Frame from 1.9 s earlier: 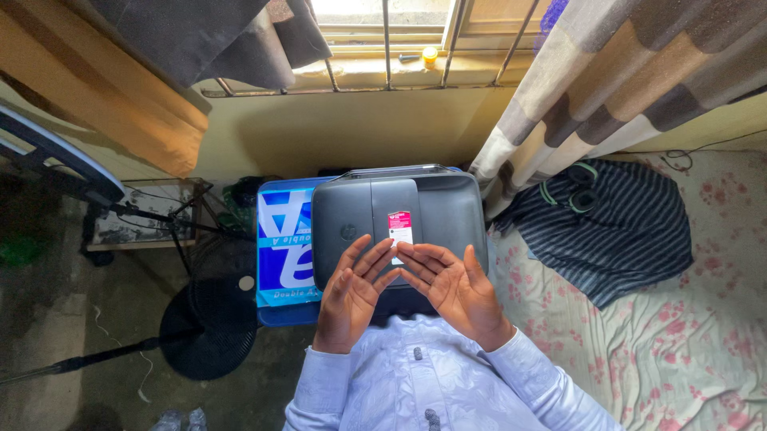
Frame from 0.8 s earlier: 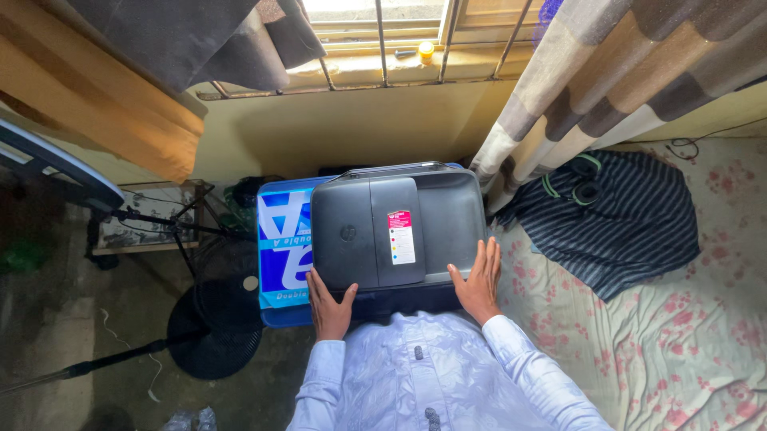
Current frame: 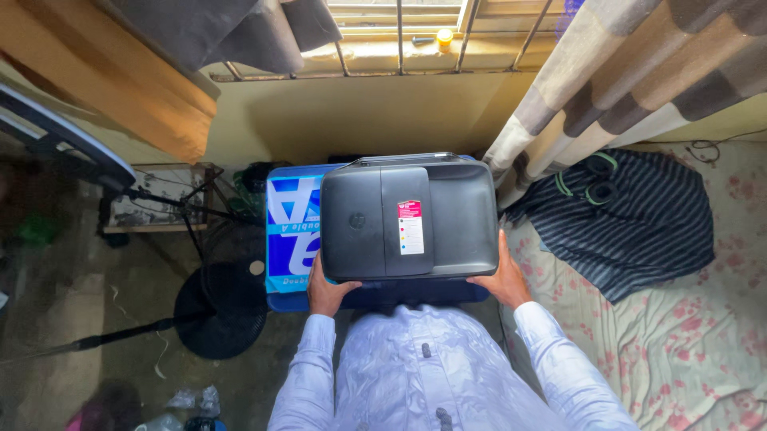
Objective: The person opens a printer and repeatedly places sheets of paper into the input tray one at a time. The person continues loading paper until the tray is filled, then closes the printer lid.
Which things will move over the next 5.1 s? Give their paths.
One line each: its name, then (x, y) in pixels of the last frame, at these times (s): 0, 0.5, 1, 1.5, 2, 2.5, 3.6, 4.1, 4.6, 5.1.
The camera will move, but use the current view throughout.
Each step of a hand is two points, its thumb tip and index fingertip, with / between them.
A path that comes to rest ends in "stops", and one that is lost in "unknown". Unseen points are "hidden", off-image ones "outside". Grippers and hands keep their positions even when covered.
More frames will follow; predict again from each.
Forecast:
printer scanner lid: (410, 220) (401, 213) (398, 181) (398, 142) (403, 133) stops
white sheet with red print: hidden hidden (402, 222) (402, 222) (402, 222) (402, 222) (354, 264) (295, 284) (265, 233) (268, 221)
left hand: (360, 284)/(322, 245) (344, 268)/(299, 241) (309, 194)/(282, 182) (288, 147)/(284, 134) (296, 146)/(283, 133) (369, 235)/(348, 221) (330, 305)/(327, 304) (287, 327)/(284, 323) (277, 268)/(274, 270) (281, 265)/(279, 268)
right hand: (470, 279)/(506, 227) (474, 263)/(503, 217) (497, 179)/(516, 166) (526, 126)/(517, 109) (503, 134)/(500, 129) (440, 249)/(458, 223) (431, 251)/(427, 246) (358, 244)/(357, 246) (311, 245)/(319, 229) (309, 249)/(313, 235)

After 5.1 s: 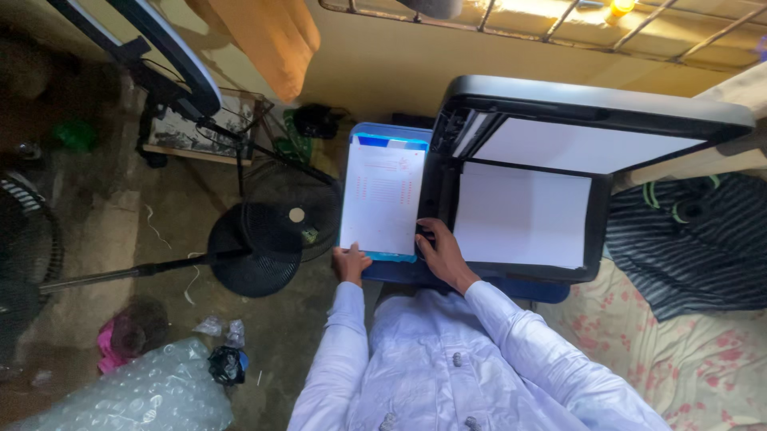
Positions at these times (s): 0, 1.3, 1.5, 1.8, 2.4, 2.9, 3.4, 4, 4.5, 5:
blank white paper sheet: (523, 215) (512, 225) (516, 227) (468, 232) (370, 231) (377, 199) stops
blank white paper sheet: hidden hidden hidden (531, 212) (531, 212) (531, 212) (531, 212) (531, 212) (512, 218) (434, 254)
left hand: (356, 241)/(351, 244) (467, 229)/(454, 234) (460, 233)/(452, 235) (413, 254)/(410, 246) (338, 280)/(335, 276) (353, 243)/(351, 238) (347, 248)/(332, 248) (484, 247)/(458, 235) (461, 241)/(452, 241) (417, 315)/(411, 318)
right hand: (418, 237)/(420, 221) (544, 271)/(564, 243) (543, 268)/(565, 241) (529, 241)/(556, 211) (401, 192)/(392, 182) (388, 202)/(386, 182) (396, 254)/(393, 240) (553, 270)/(582, 244) (546, 273)/(573, 242) (512, 245)/(506, 231)

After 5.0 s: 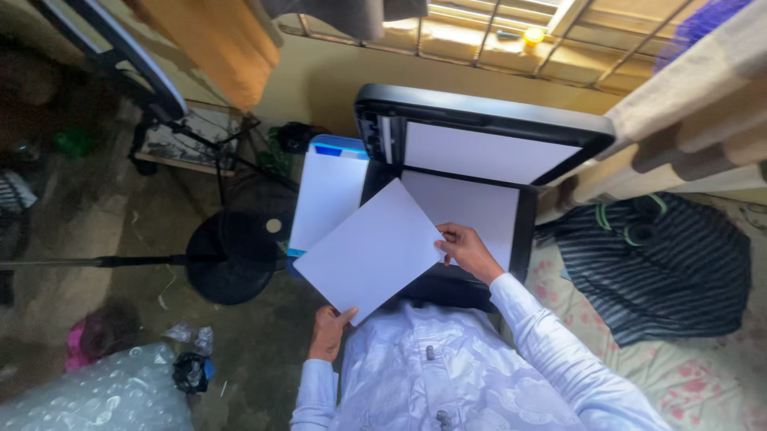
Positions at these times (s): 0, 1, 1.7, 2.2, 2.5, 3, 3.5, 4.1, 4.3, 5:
blank white paper sheet: (370, 251) (324, 204) (315, 195) (322, 199) (322, 199) (322, 199) (322, 199) (322, 199) hidden hidden
blank white paper sheet: (470, 215) (470, 215) (470, 215) (470, 215) (470, 215) (447, 221) (392, 237) (311, 218) (308, 203) (320, 198)
left hand: (355, 310)/(350, 313) (313, 240)/(284, 223) (320, 227)/(304, 197) (327, 226)/(303, 202) (384, 245)/(364, 226) (398, 236)/(383, 224) (353, 278)/(351, 270) (287, 269)/(284, 264) (295, 248)/(293, 245) (301, 247)/(291, 256)
right hand: (436, 242)/(435, 231) (348, 172)/(342, 166) (332, 231)/(333, 217) (419, 252)/(425, 236) (466, 266)/(492, 241) (461, 276)/(482, 244) (456, 242)/(454, 237) (347, 190)/(348, 173) (333, 190)/(339, 161) (325, 242)/(326, 226)

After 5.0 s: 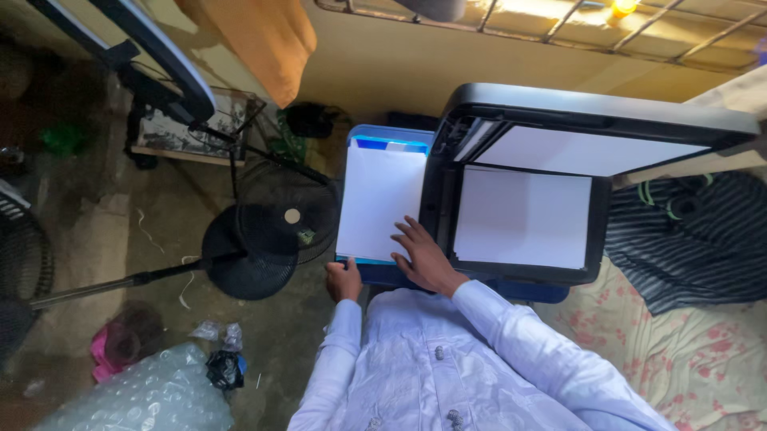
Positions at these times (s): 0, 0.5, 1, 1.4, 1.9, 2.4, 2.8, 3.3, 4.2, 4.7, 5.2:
blank white paper sheet: (523, 218) (523, 218) (514, 224) (507, 234) (411, 261) (366, 220) (383, 204) stops
blank white paper sheet: hidden hidden hidden (541, 218) (541, 218) (541, 218) (541, 218) (541, 218) (556, 233) (554, 235) (550, 231)
left hand: (352, 256)/(341, 265) (436, 240)/(428, 242) (481, 237)/(464, 225) (454, 253)/(450, 255) (381, 311)/(376, 304) (350, 267)/(346, 267) (374, 252)/(369, 252) (370, 262)/(370, 268) (473, 227)/(455, 219) (463, 221)/(457, 223) (476, 220)/(464, 221)
right hand: (397, 257)/(394, 239) (550, 265)/(576, 243) (554, 277)/(578, 247) (568, 264)/(592, 236) (478, 238)/(474, 238) (409, 189)/(410, 168) (387, 246)/(383, 218) (405, 261)/(403, 240) (554, 270)/(580, 243) (559, 270)/(578, 246) (552, 264)/(573, 243)

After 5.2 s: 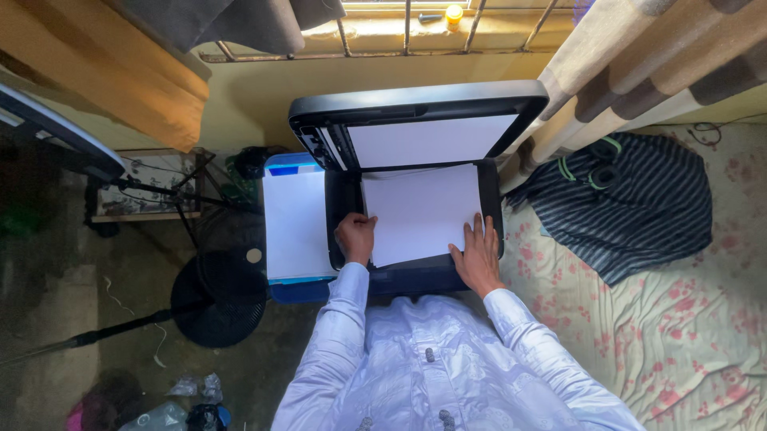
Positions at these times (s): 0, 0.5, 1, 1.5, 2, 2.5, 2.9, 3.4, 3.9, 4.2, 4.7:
blank white paper sheet: (423, 215) (413, 223) (306, 271) (282, 247) (293, 218) (296, 225) stops
blank white paper sheet: hidden (387, 207) (387, 207) (387, 207) (387, 207) (387, 207) (387, 207) (427, 211) (400, 231) (350, 263) (275, 243)
left hand: (376, 218)/(366, 221) (354, 231)/(351, 230) (290, 316)/(288, 314) (283, 287)/(278, 283) (293, 262)/(289, 254) (289, 258)/(271, 257) (384, 241)/(359, 222) (376, 228)/(365, 227) (355, 258)/(352, 258) (316, 302)/(314, 295) (269, 289)/(267, 284)
right hand: (452, 246)/(468, 224) (453, 247)/(472, 224) (352, 237)/(354, 231) (302, 210)/(299, 189) (305, 253)/(302, 233) (369, 254)/(373, 232) (442, 248)/(469, 218) (445, 250)/(465, 218) (451, 228)/(466, 203) (398, 235)/(397, 234) (294, 200)/(293, 182)

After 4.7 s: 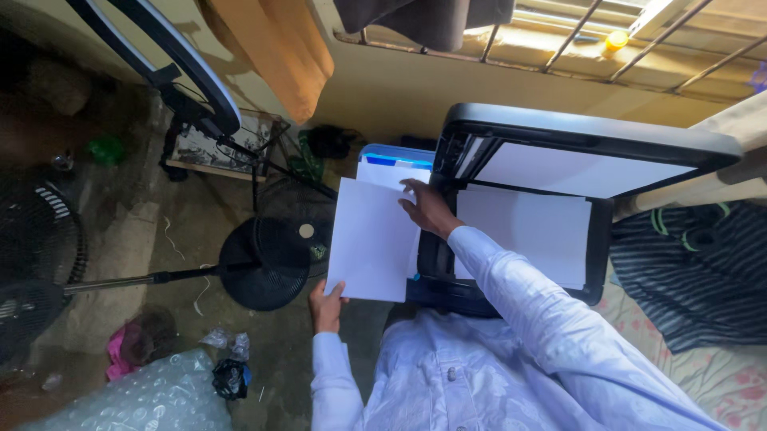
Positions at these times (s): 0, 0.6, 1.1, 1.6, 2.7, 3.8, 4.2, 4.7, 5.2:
blank white paper sheet: (372, 239) (385, 217) (384, 222) (384, 222) (384, 222) hidden hidden hidden hidden
blank white paper sheet: (527, 233) (527, 233) (527, 233) (527, 233) (506, 250) (371, 220) (378, 212) (381, 214) (388, 223)
left hand: (344, 281)/(341, 275) (360, 252)/(353, 257) (385, 252)/(370, 252) (482, 246)/(450, 223) (435, 249)/(428, 248) (347, 257)/(346, 253) (353, 249)/(346, 246) (357, 248)/(338, 237) (445, 252)/(428, 244)
right hand: (400, 200)/(401, 181) (377, 270)/(373, 244) (498, 265)/(509, 243) (545, 290)/(568, 262) (546, 282)/(566, 261) (394, 200)/(411, 172) (383, 245)/(384, 228) (448, 262)/(447, 249) (547, 286)/(572, 263)

